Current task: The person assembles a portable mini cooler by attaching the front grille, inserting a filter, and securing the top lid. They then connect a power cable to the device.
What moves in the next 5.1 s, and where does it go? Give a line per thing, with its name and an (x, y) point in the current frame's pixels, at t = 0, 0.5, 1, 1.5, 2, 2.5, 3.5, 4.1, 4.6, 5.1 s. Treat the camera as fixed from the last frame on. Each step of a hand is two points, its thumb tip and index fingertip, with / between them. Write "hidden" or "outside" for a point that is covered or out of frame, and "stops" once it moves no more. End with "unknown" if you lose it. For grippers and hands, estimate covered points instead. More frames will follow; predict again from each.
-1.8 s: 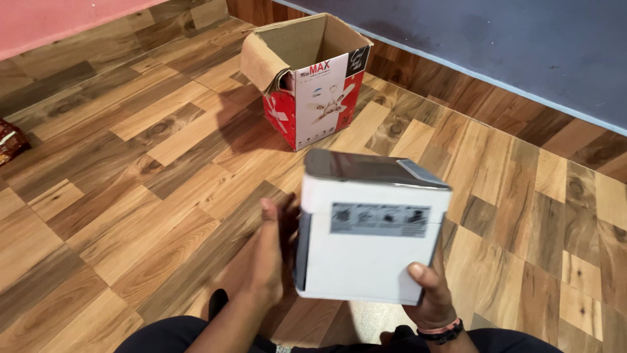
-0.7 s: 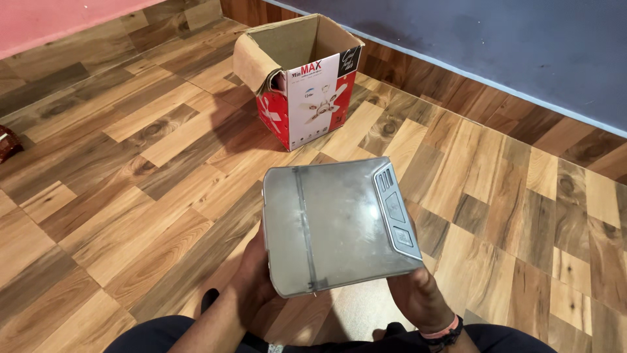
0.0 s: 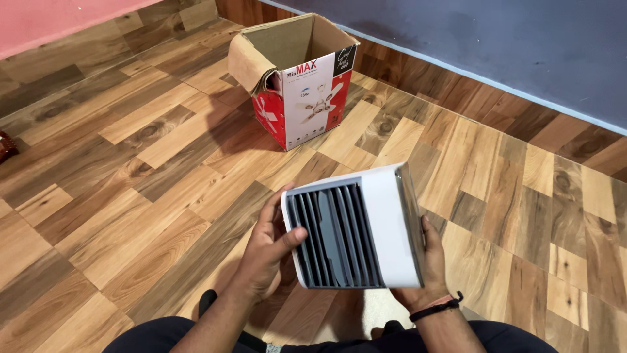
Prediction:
white and grey mini air cooler: (353, 230) (338, 223) (347, 230) (335, 237) (339, 249) (331, 252) (335, 263) stops
left hand: (303, 230)/(289, 186) (288, 234)/(293, 220) (285, 236)/(291, 220) (292, 239)/(289, 211) (286, 245)/(280, 190) (294, 249)/(271, 193) (293, 261)/(265, 194) (286, 260)/(277, 193) (254, 266)/(296, 199) (269, 260)/(295, 197)
right hand: (423, 220)/(393, 212) (423, 228)/(399, 209) (407, 232)/(378, 212) (387, 233)/(377, 202) (386, 253)/(367, 219) (348, 278)/(382, 208) (345, 290)/(349, 278) (315, 290)/(324, 278) (290, 299)/(306, 299) (314, 291)/(318, 275)

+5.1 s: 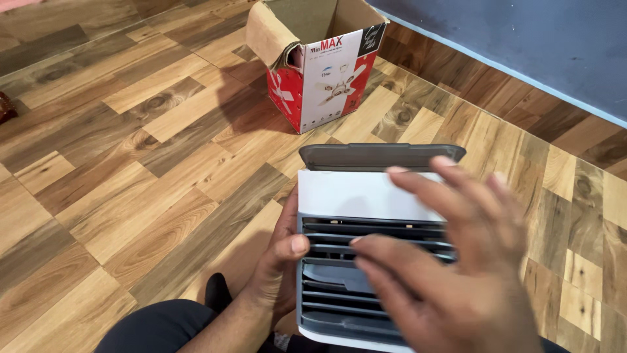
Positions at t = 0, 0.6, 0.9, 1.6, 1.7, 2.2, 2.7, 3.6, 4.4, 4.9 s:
white and grey mini air cooler: (377, 250) (392, 253) (395, 253) (399, 251) (401, 251) (398, 253) (397, 251) (370, 216) (379, 226) (381, 228)
left hand: (311, 236)/(328, 175) (318, 246)/(326, 180) (318, 254)/(323, 175) (336, 259)/(323, 178) (337, 259)/(326, 176) (343, 265)/(329, 172) (342, 260)/(326, 174) (319, 222)/(302, 164) (330, 235)/(306, 169) (333, 236)/(310, 172)
right hand: (358, 272)/(363, 256) (385, 271)/(391, 259) (387, 269)/(395, 254) (400, 264)/(406, 243) (402, 261)/(405, 242) (416, 260)/(421, 245) (413, 264)/(410, 243) (395, 287)/(397, 272) (401, 266)/(403, 253) (404, 250)/(408, 238)

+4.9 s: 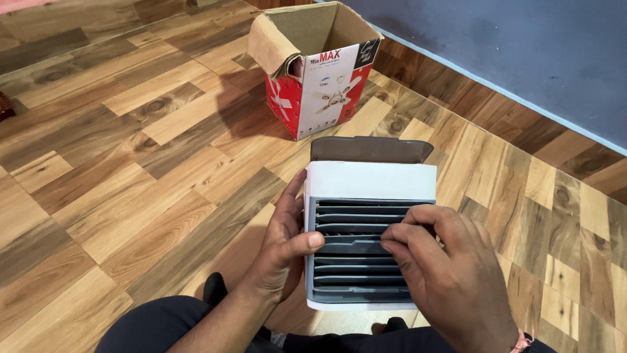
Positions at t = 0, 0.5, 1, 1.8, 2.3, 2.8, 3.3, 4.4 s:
white and grey mini air cooler: (369, 228) (371, 230) (371, 237) (356, 244) (365, 237) (357, 244) (362, 243) (358, 247)
left hand: (323, 236)/(301, 176) (325, 236)/(303, 175) (316, 245)/(306, 169) (273, 243)/(326, 223) (291, 228)/(326, 199) (259, 206)/(323, 191) (304, 205)/(282, 182) (304, 210)/(301, 186)
right hand: (391, 249)/(394, 237) (393, 258)/(394, 244) (433, 250)/(443, 224) (431, 288)/(439, 206) (447, 250)/(441, 207) (437, 260)/(428, 207) (430, 244)/(418, 210) (401, 245)/(396, 236)

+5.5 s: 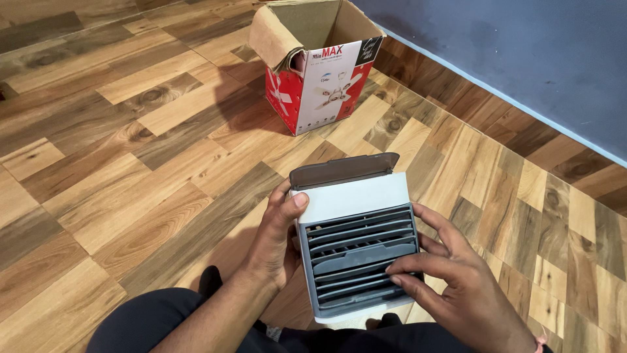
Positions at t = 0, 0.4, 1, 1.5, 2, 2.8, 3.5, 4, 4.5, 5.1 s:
white and grey mini air cooler: (356, 240) (355, 238) (351, 230) (352, 230) (360, 197) (347, 194) (382, 211) (387, 207) (352, 196) (343, 208)
left hand: (302, 200)/(301, 183) (304, 205)/(296, 176) (293, 194)/(299, 177) (300, 204)/(285, 162) (330, 232)/(298, 179) (340, 265)/(281, 161) (367, 246)/(284, 152) (378, 265)/(283, 147) (332, 219)/(295, 149) (295, 183)/(294, 179)
right hand: (393, 282)/(389, 272) (394, 283)/(394, 270) (375, 279)/(415, 207) (378, 270)/(417, 208) (391, 256)/(408, 202) (391, 250)/(406, 195) (361, 304)/(476, 214) (478, 260)/(438, 207) (399, 220)/(392, 194) (357, 261)/(368, 211)

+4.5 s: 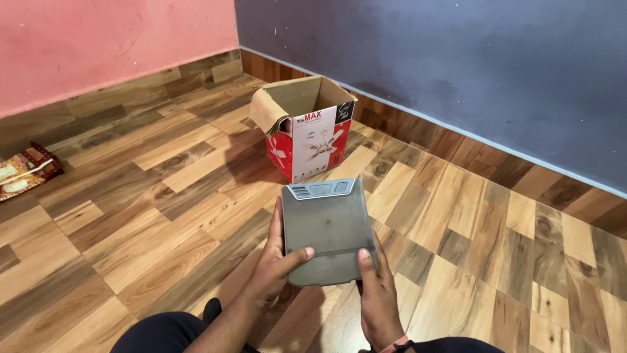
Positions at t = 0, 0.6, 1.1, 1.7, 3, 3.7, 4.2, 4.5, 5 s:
white and grey mini air cooler: (327, 233) (325, 245) (321, 254) (318, 272) (324, 242) (326, 243) (321, 243) (326, 241) (326, 252)
left hand: (309, 252)/(281, 199) (283, 226)/(288, 225) (262, 221)/(288, 226) (255, 222)/(271, 225) (318, 279)/(284, 218) (304, 261)/(294, 262) (315, 271)/(312, 246) (317, 281)/(317, 268) (304, 252)/(293, 236)
right hand: (366, 250)/(365, 230) (333, 288)/(346, 247) (325, 283)/(349, 243) (318, 292)/(364, 232) (341, 276)/(348, 224) (340, 254)/(347, 223) (345, 246)/(345, 231) (351, 249)/(348, 228) (330, 288)/(349, 221)

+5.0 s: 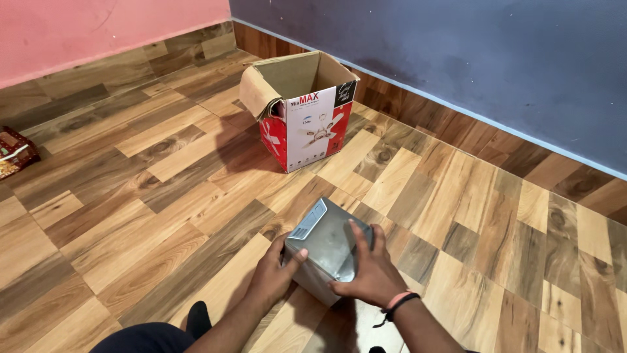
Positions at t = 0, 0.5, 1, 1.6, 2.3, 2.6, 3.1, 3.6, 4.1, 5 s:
white and grey mini air cooler: (328, 250) (320, 244) (342, 239) (336, 250) (348, 255) (345, 251) (342, 258) (341, 258) stops
left hand: (306, 251)/(294, 232) (328, 273)/(324, 244) (322, 261)/(299, 242) (318, 258)/(278, 230) (326, 276)/(311, 248) (320, 272)/(306, 253) (316, 243)/(303, 210) (316, 246)/(308, 208) (314, 236)/(309, 215) (314, 238)/(310, 216)
right hand: (332, 289)/(353, 219) (351, 299)/(367, 220) (359, 269)/(374, 221) (365, 258)/(375, 214) (374, 226)/(380, 213) (363, 230)/(378, 206) (358, 237)/(376, 210) (367, 232)/(375, 210) (335, 272)/(331, 242) (323, 249)/(324, 244)

